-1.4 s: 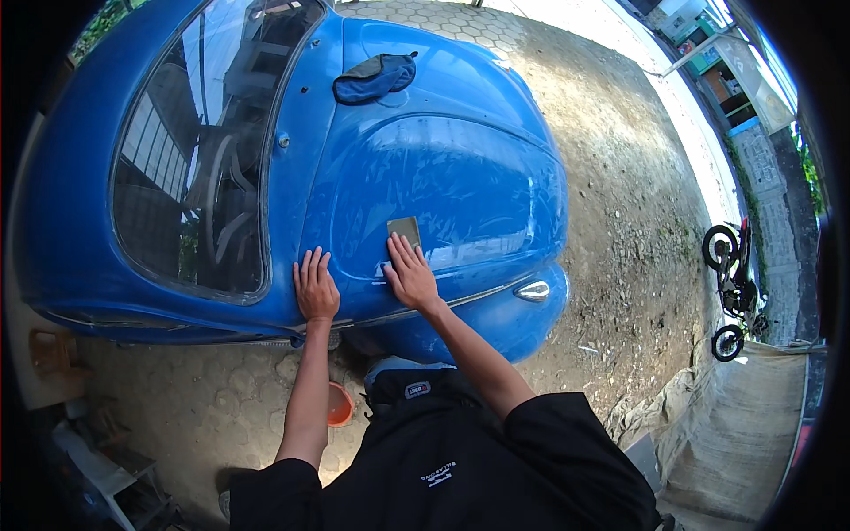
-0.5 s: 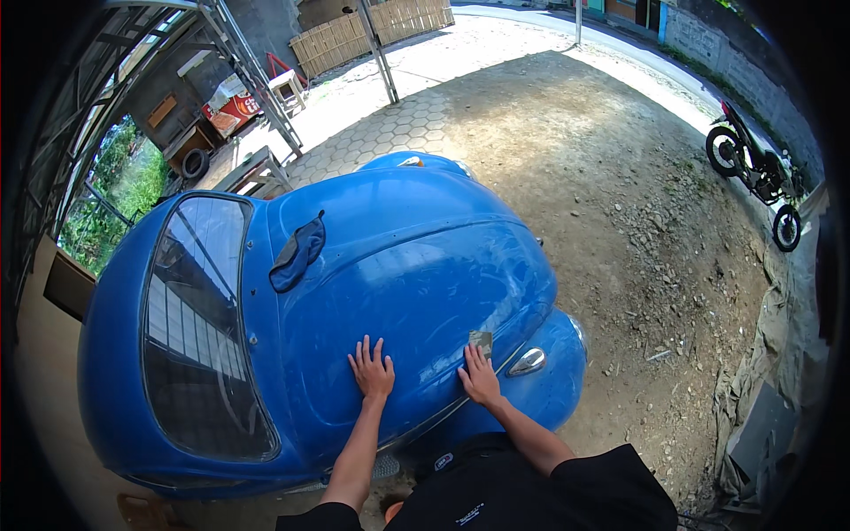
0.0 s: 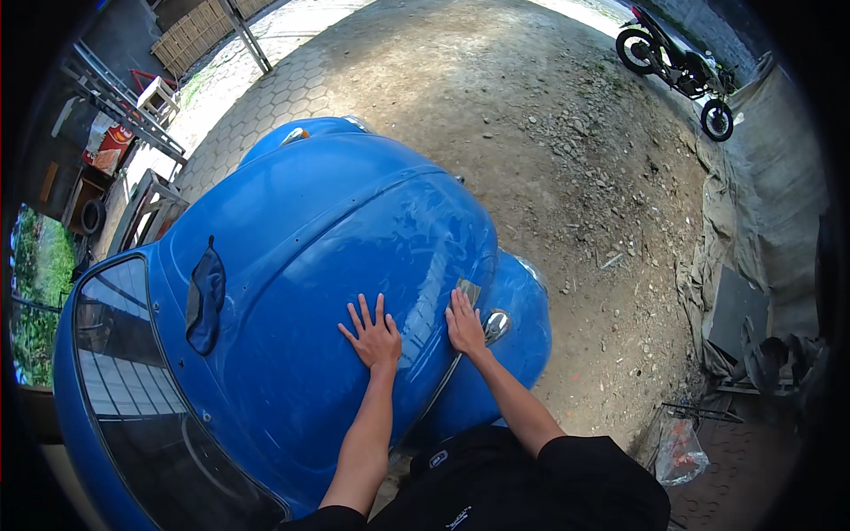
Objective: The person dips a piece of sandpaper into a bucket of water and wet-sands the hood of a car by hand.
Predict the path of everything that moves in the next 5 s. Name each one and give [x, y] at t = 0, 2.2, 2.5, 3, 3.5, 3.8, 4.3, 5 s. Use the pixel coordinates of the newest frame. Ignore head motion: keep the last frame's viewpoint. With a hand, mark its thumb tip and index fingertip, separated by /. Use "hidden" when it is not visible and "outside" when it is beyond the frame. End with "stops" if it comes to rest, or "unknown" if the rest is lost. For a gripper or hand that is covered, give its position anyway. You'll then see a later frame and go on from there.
gray sandpaper piece: [467, 293] [435, 237] [427, 247] [416, 262] [371, 224] [421, 207] [398, 201] [333, 262]
left hand: [386, 317]/[378, 295] [379, 344]/[370, 323] [394, 341]/[386, 320] [394, 336]/[386, 315] [399, 335]/[391, 312] stops
right hand: [447, 311]/[455, 291] [430, 262]/[424, 243] [447, 208]/[452, 200] [418, 285]/[409, 264] [376, 251]/[369, 230] [420, 228]/[421, 213] [403, 229]/[399, 211] [353, 250]/[347, 246]

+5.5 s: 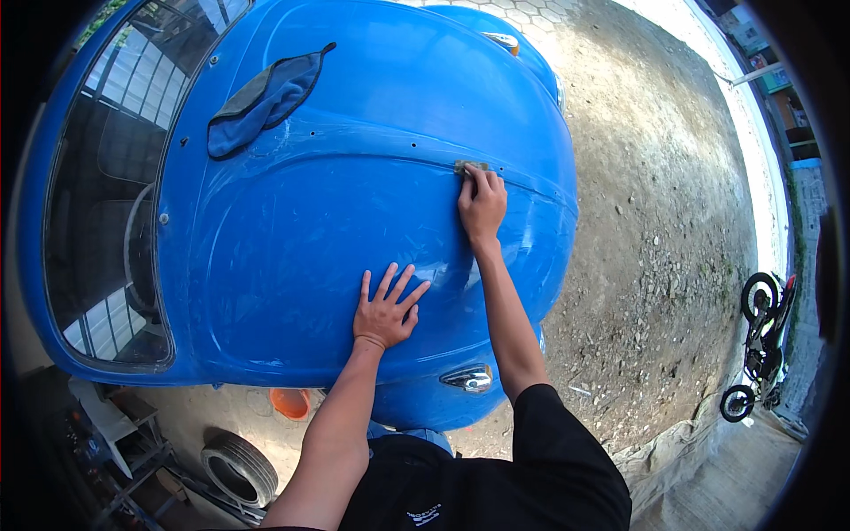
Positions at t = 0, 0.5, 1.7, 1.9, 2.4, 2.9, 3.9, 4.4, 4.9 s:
gray sandpaper piece: [471, 169] [466, 190] [398, 344] [361, 347] [245, 281] [344, 335] [381, 331] [311, 340] [281, 318]
left hand: [411, 308]/[427, 285] [412, 307]/[427, 283] [413, 287]/[421, 269] [320, 301]/[324, 287] [230, 316]/[225, 297] [229, 313]/[224, 295] [220, 310]/[217, 294] [217, 295]/[214, 278] unknown
right hand: [450, 185]/[448, 175] [468, 203]/[469, 195] [394, 358]/[397, 343] [358, 364]/[356, 346] [248, 307]/[243, 285] [353, 356]/[341, 339] [371, 354]/[366, 335] [318, 366]/[307, 347] [287, 343]/[279, 323]

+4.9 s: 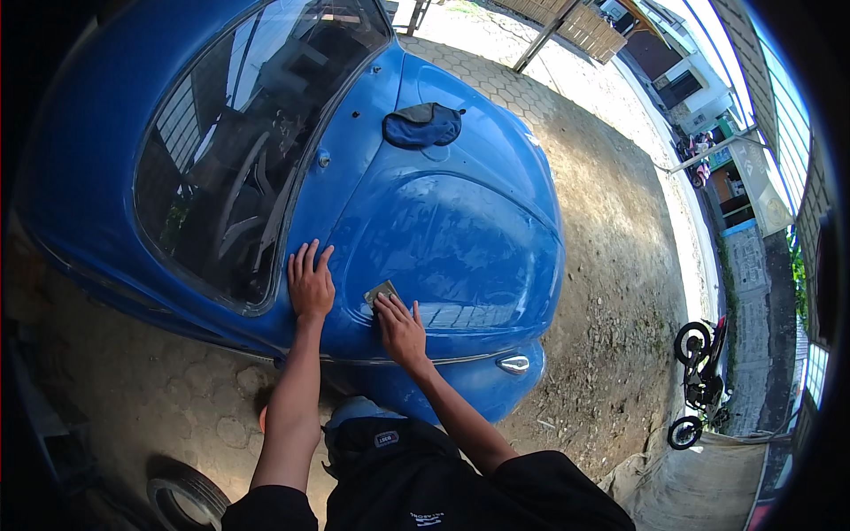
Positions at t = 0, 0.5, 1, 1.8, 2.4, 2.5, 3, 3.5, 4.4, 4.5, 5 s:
gray sandpaper piece: [382, 296] [368, 271] [356, 294] [407, 199] [406, 194] [396, 214] [434, 194] [438, 216] [434, 270] [424, 310] [476, 248]
right hand: [382, 321]/[378, 300] [357, 296]/[362, 273] [351, 320]/[350, 296] [386, 222]/[400, 205] [389, 217]/[399, 197] [379, 240]/[388, 217] [418, 217]/[425, 197] [422, 235]/[432, 216] [419, 293]/[431, 269] [407, 331]/[418, 307] [449, 262]/[467, 245]

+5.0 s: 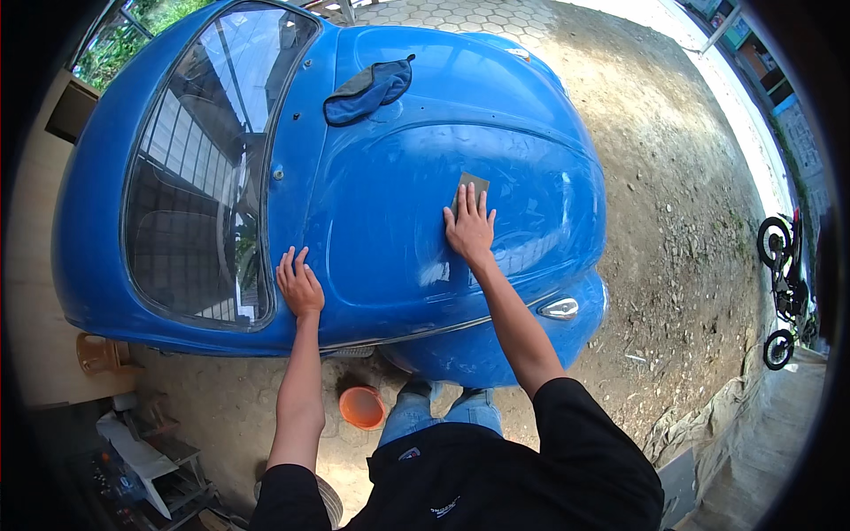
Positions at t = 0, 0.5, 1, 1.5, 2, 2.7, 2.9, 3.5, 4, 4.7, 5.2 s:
gray sandpaper piece: [473, 190] [468, 259] [528, 193] [515, 229] [535, 235] [558, 242] [573, 235] hidden hidden hidden hidden
right hand: [446, 214]/[463, 189] [447, 281]/[460, 255] [507, 196]/[526, 186] [494, 245]/[513, 224] unknown

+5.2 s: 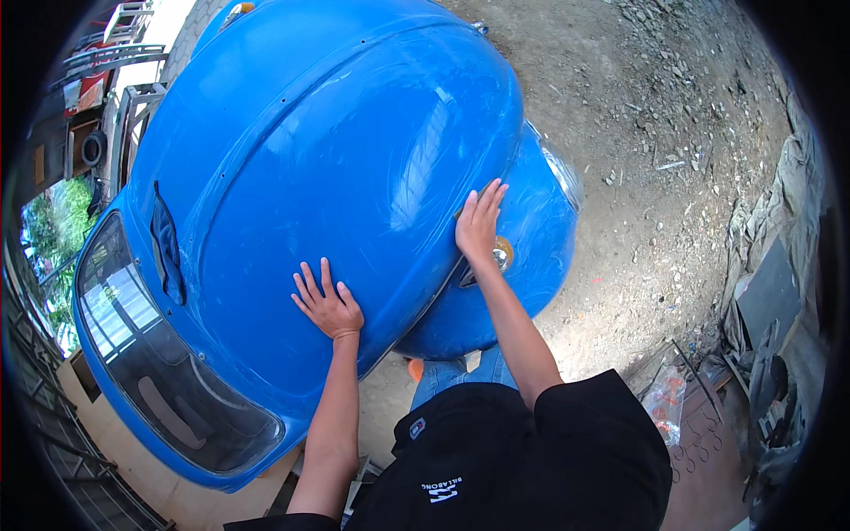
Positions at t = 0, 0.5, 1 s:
left hand: [339, 283]/[323, 257] [342, 278]/[327, 252] [343, 249]/[327, 225]
right hand: [480, 188]/[503, 178] [434, 253]/[468, 229] [404, 308]/[419, 284]

